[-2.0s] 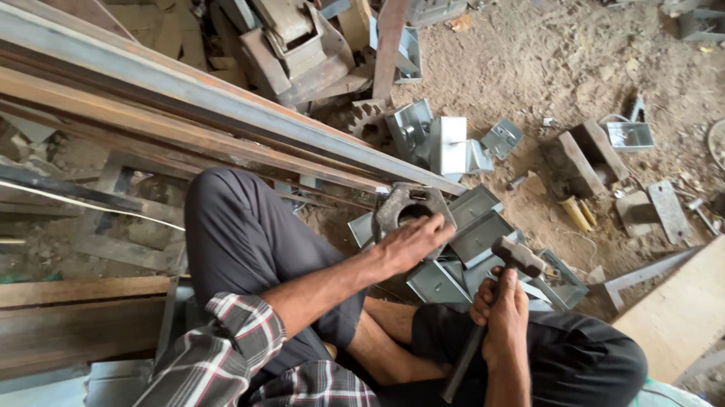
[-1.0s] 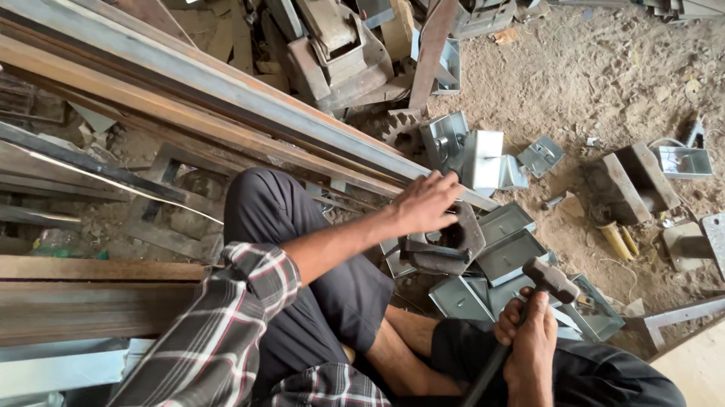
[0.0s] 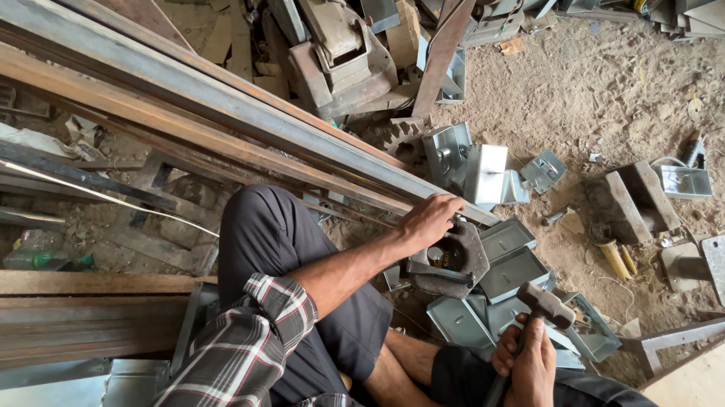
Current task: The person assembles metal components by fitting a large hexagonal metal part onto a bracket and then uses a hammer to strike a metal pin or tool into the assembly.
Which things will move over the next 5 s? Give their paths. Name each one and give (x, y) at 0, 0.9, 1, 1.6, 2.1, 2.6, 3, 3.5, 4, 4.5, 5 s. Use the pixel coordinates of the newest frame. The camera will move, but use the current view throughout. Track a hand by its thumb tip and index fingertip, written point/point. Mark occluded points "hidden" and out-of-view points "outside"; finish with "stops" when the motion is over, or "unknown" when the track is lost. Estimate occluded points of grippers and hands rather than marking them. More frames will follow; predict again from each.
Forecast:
metal hammer with dark handle: (523, 339) (521, 341) (520, 340) (533, 345) (493, 288) (473, 241) (475, 234) (484, 224) (489, 267) (512, 307) (515, 311)
left hand: (453, 222)/(460, 209) (450, 221)/(443, 219) (449, 220)/(441, 219) (447, 238)/(450, 214) (443, 240)/(446, 215) (444, 239)/(445, 210) (445, 241)/(445, 213) (443, 238)/(442, 209) (456, 239)/(449, 216) (461, 229)/(455, 215) (469, 230)/(461, 198)
right hand: (540, 319)/(516, 318) (542, 318)/(512, 313) (541, 318)/(512, 312) (555, 333)/(539, 309) (484, 291)/(508, 257) (468, 237)/(472, 207) (472, 239)/(478, 204) (474, 226)/(483, 201) (481, 268)/(503, 234) (502, 306)/(532, 285) (503, 303)/(534, 286)

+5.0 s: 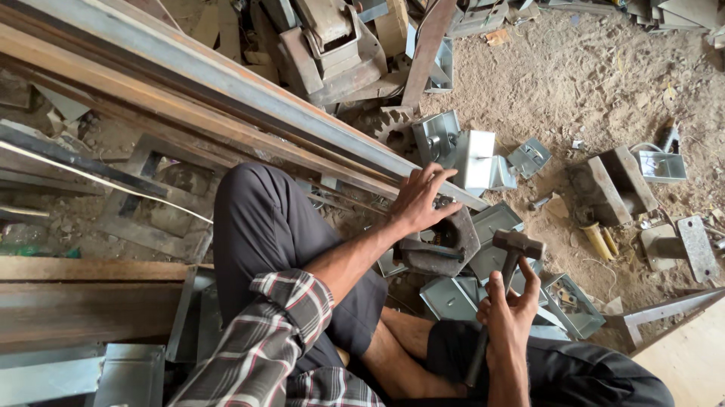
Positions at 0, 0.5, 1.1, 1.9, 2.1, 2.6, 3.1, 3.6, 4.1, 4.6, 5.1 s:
left hand: (460, 208)/(452, 178) (439, 260)/(446, 243) (439, 261)/(446, 245) (310, 406)/(304, 403) (311, 404)/(307, 399) (446, 236)/(445, 181) (434, 224)/(434, 200) (431, 225)/(430, 203) (427, 179)/(430, 178) (433, 222)/(422, 190) (424, 220)/(414, 190)

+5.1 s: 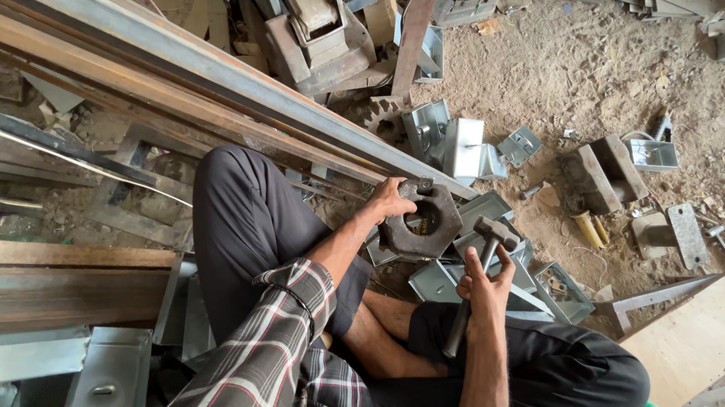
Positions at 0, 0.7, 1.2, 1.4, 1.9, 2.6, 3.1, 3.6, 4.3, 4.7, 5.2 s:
metal hammer with dark handle: (481, 269) (467, 235) (443, 212) (443, 208) (464, 180) (439, 189) (458, 230) (468, 285) (457, 271) stops
left hand: (413, 209)/(404, 180) (432, 204)/(424, 178) (417, 209)/(424, 178) (416, 208)/(421, 178) (413, 212)/(418, 185) (408, 201)/(415, 174) (430, 218)/(431, 184) (429, 202)/(433, 187) (424, 212)/(429, 185) stops
right hand: (470, 252)/(498, 247) (458, 233)/(478, 206) (434, 212)/(445, 178) (434, 208)/(445, 176) (455, 183)/(466, 149) (434, 191)/(437, 152) (451, 226)/(471, 204) (468, 270)/(466, 270) (446, 263)/(457, 252) stops

